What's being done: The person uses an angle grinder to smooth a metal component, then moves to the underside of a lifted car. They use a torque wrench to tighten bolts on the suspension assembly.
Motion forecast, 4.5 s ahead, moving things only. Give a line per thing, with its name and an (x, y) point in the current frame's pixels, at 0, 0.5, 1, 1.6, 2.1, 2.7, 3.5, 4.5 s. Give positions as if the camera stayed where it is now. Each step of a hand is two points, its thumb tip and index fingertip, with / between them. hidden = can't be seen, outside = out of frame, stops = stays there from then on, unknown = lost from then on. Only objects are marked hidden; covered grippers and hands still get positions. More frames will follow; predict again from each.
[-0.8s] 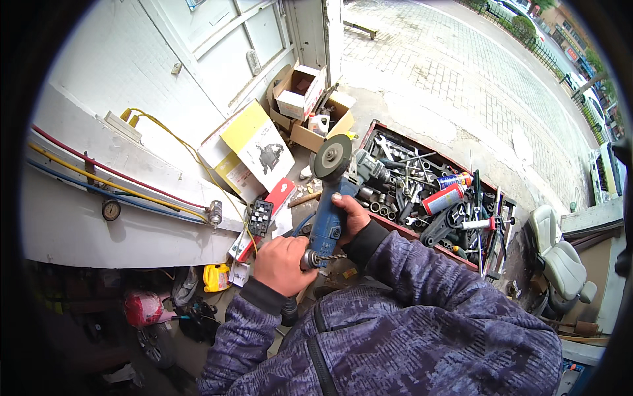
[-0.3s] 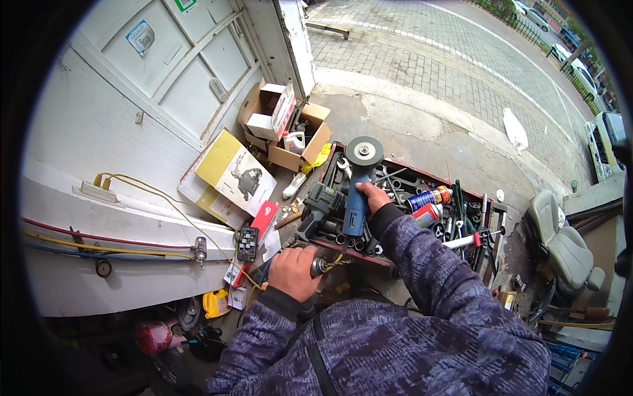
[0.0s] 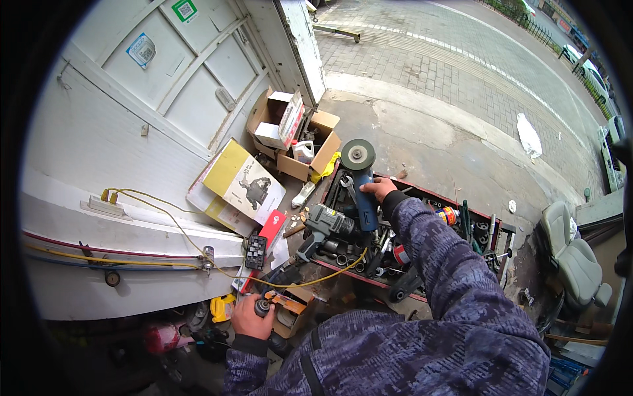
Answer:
black cordless drill: (265, 319) (256, 326) (225, 309) (234, 354) (289, 360) outside outside hidden
long chrome socket wrench: hidden hidden (467, 317) (464, 297) (465, 332) outside hidden hidden
left hand: (271, 307)/(259, 298) (260, 311)/(247, 305) (220, 285)/(211, 281) (223, 334)/(215, 331) (279, 338)/(270, 337) outside unknown
right hand: (360, 186)/(363, 185) (350, 189)/(361, 182) (383, 302)/(386, 296) (454, 316)/(457, 320) (453, 359)/(454, 362) outside/(384, 392) outside outside

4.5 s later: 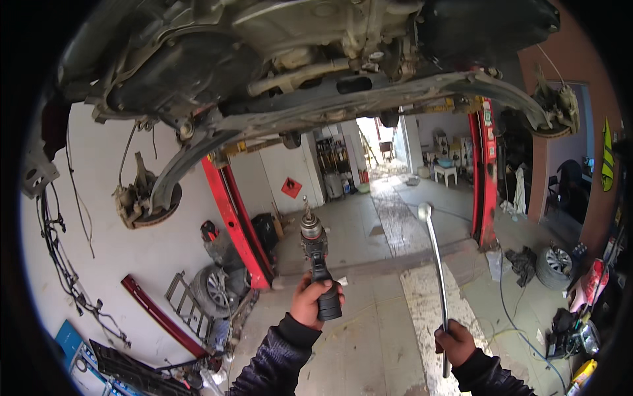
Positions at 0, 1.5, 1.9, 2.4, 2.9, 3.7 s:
black cordless drill: (320, 271) (337, 52) (342, 48) (345, 45) (344, 45) (343, 54)
long chrome socket wrench: (439, 285) hidden hidden hidden hidden (330, 129)
left hand: (326, 284)/(327, 276) (330, 48)/(344, 52) (336, 43)/(344, 43) (338, 39)/(346, 39) (338, 35)/(347, 38) (337, 37)/(347, 44)
right hand: (436, 335)/(438, 339) (417, 347)/(411, 350) (427, 351)/(424, 351) (429, 349)/(426, 352) (436, 349)/(433, 354) (411, 249)/(399, 203)

